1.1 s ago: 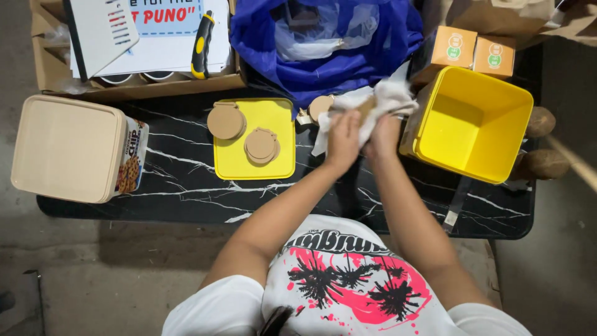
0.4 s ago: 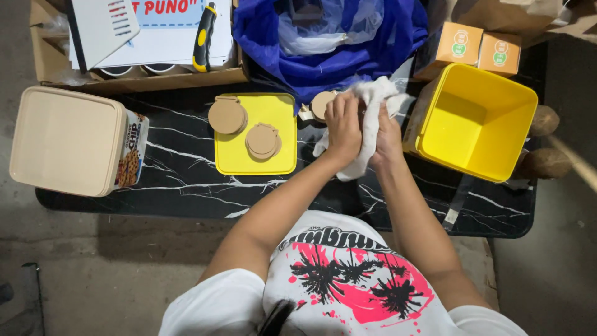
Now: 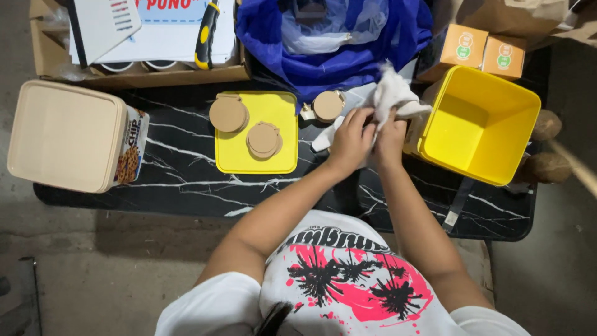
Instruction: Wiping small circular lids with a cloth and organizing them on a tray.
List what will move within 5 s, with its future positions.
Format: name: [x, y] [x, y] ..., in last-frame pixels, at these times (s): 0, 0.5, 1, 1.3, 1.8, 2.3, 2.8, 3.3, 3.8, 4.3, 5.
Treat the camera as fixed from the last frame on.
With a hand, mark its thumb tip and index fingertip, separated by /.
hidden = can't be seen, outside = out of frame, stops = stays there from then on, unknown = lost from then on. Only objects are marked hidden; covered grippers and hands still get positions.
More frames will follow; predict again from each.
white cloth: [392, 96] [381, 88] [405, 99] [416, 104] [420, 117] [429, 123] [382, 93] [379, 89] [379, 97] [393, 85] [426, 100]
small round tan lid: hidden hidden [324, 116] [264, 133] [263, 129] [263, 129] [263, 129] [263, 129] [263, 129] [263, 129] hidden
small round tan lid: [327, 105] [327, 105] [327, 105] [327, 105] [327, 105] [332, 95] [340, 94] [348, 94] [358, 93] [367, 106] [272, 131]
left hand: [375, 124]/[373, 111] [373, 131]/[371, 122] [314, 115]/[319, 108] [263, 128]/[264, 119] [324, 121]/[320, 100] [335, 112]/[323, 83] [364, 123]/[360, 122] [366, 122]/[366, 112] [355, 100]/[354, 93] [359, 115]/[357, 107] [279, 121]/[272, 110]
right hand: [398, 104]/[382, 108] [390, 102]/[385, 98] [429, 91]/[433, 78] [452, 90]/[445, 82] [457, 93]/[436, 84] [440, 101]/[422, 93] [378, 97]/[377, 87] [388, 86]/[379, 82] [389, 84]/[375, 79] [389, 95]/[384, 95] [458, 83]/[454, 72]

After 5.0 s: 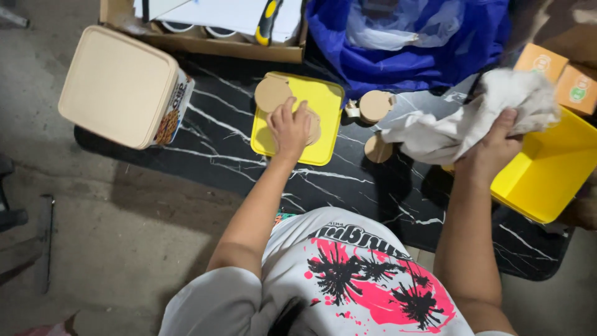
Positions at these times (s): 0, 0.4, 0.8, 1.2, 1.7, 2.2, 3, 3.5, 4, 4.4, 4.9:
white cloth: [471, 119] [445, 123] [420, 124] [415, 124] [408, 99] [397, 112] [406, 108] [400, 133] [412, 126] [416, 110] [416, 110]
small round tan lid: [375, 105] [375, 105] [393, 100] [391, 98] hidden hidden [385, 118] [398, 143] [304, 121] [297, 125] [298, 133]
left hand: [310, 115]/[306, 102] [376, 123]/[375, 84] [377, 119]/[365, 89] [381, 95]/[376, 104] [387, 117]/[388, 110] [389, 129]/[387, 114] [388, 123]/[380, 130] [383, 142]/[384, 154] [315, 133]/[320, 140] [301, 132]/[291, 134] [313, 134]/[296, 119]
right hand: [511, 108]/[508, 96] [493, 118]/[476, 100] [456, 114]/[442, 103] [432, 110]/[411, 105] [407, 93]/[398, 88] [402, 99]/[400, 92] [414, 100]/[405, 101] [426, 108]/[390, 111] [463, 86]/[460, 88] [368, 105]/[372, 95] [318, 124]/[323, 113]

